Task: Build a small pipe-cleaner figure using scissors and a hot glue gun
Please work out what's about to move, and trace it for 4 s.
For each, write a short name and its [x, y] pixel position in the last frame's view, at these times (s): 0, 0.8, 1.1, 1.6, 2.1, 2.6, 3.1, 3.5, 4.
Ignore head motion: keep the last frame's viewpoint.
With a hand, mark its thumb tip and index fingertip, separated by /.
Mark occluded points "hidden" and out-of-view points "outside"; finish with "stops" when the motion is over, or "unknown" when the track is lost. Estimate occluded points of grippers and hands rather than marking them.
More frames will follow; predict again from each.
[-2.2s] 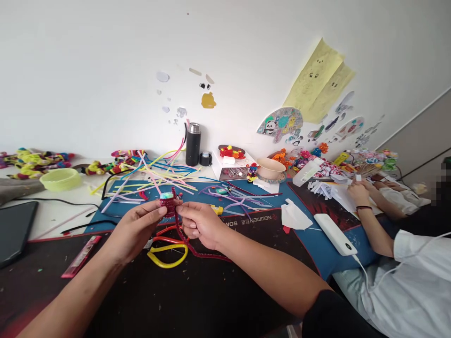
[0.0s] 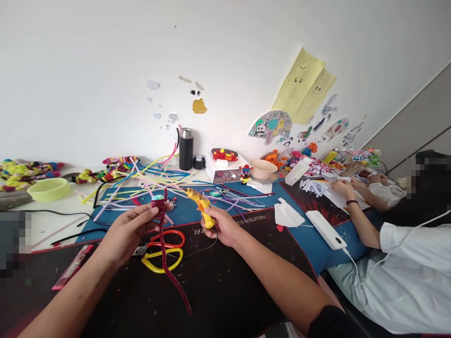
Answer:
yellow hot glue gun: [202, 204] [197, 187] [202, 183] [203, 183] [201, 185] [197, 189] stops
left hand: [163, 208]/[167, 206] [159, 202]/[155, 203] [161, 202]/[155, 208] [163, 205]/[157, 210] [163, 207]/[159, 208] [164, 208]/[161, 209] stops
right hand: [203, 208]/[203, 216] [188, 195]/[187, 203] [196, 186]/[189, 202] [200, 180]/[191, 198] [193, 187]/[187, 202] [184, 194]/[188, 211] [183, 197]/[189, 213] [183, 196]/[191, 213] [185, 195]/[193, 212]

